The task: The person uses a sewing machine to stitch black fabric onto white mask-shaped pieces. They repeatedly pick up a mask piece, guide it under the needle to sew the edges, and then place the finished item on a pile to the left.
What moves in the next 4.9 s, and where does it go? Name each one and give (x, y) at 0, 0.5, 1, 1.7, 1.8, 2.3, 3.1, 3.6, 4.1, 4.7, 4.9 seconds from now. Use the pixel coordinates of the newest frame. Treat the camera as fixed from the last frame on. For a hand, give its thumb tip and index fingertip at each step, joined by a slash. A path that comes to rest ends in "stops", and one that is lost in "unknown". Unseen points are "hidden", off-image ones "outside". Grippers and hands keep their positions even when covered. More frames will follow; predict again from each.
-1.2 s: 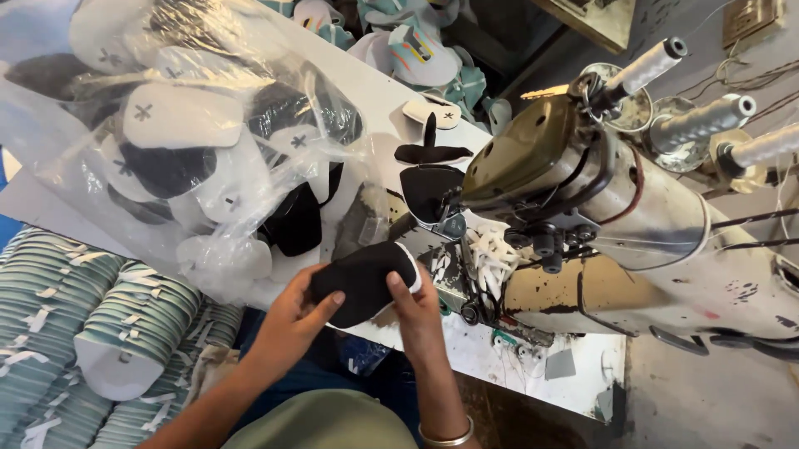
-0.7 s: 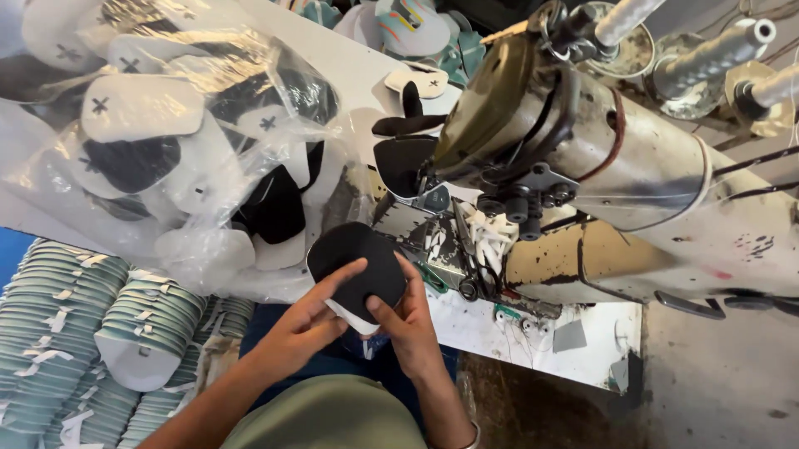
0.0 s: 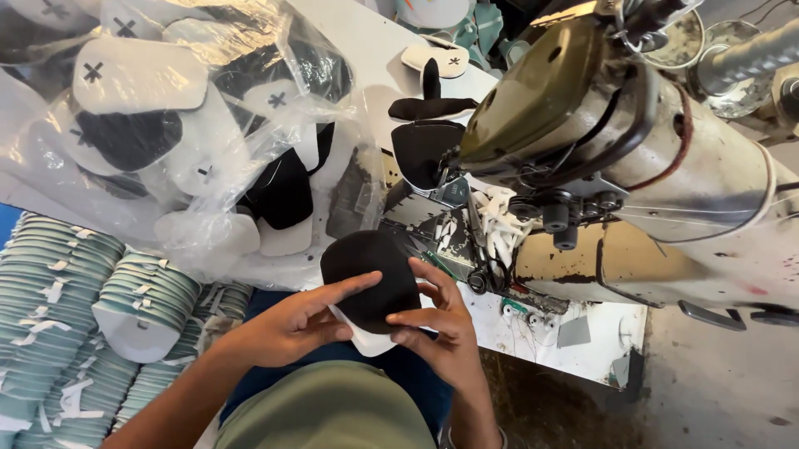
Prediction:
black and white mask-shaped fabric piece: (371, 287) (359, 289) (364, 295) (385, 296) (386, 284) (387, 229) (390, 194) (391, 173) (372, 188) (380, 216) (382, 193)
left hand: (351, 334)/(376, 275) (332, 317)/(360, 282) (358, 321)/(372, 299) (399, 324)/(413, 280) (406, 308)/(416, 261) (406, 242)/(413, 192) (404, 211)/(423, 160) (417, 194)/(414, 138) (364, 187)/(354, 162) (399, 256)/(397, 227) (405, 235)/(401, 204)
right hand: (394, 342)/(394, 319) (357, 350)/(354, 332) (387, 337)/(403, 296) (432, 285)/(428, 272) (431, 267)/(428, 254) (424, 228)/(448, 224) (422, 227)/(441, 235) (435, 212)/(452, 232) (426, 215)/(446, 235) (426, 224)/(448, 235) (427, 222)/(447, 234)

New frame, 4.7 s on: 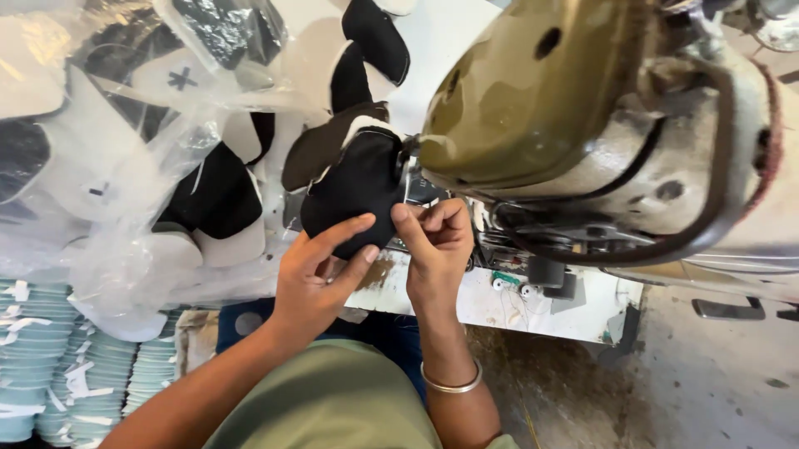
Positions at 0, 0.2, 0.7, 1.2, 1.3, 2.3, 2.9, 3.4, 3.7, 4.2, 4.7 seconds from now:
black and white mask-shaped fabric piece: (355, 190) (356, 162) (400, 120) (394, 95) stops
black and white mask-shaped fabric piece: (215, 193) (215, 193) (215, 193) (206, 191) (208, 181) (325, 279) (358, 204) (363, 169) (366, 157) (360, 124) (340, 149)
left hand: (370, 254)/(364, 220) (375, 230)/(367, 193) (387, 179)/(404, 151) (235, 206)/(185, 163) (236, 198)/(180, 159) (339, 327)/(353, 272) (390, 255)/(377, 186) (373, 224)/(380, 149) (364, 212)/(387, 133) (367, 186)/(395, 108) (339, 178)/(331, 140)
right hand: (402, 212)/(431, 224) (403, 212)/(429, 225) (646, 287)/(682, 312) (520, 282)/(538, 278) (403, 279)/(417, 262) (373, 307)/(372, 284) (403, 192)/(417, 197) (394, 208)/(417, 211) (392, 212)/(415, 217) (398, 187)/(425, 210) (400, 196)/(429, 221)

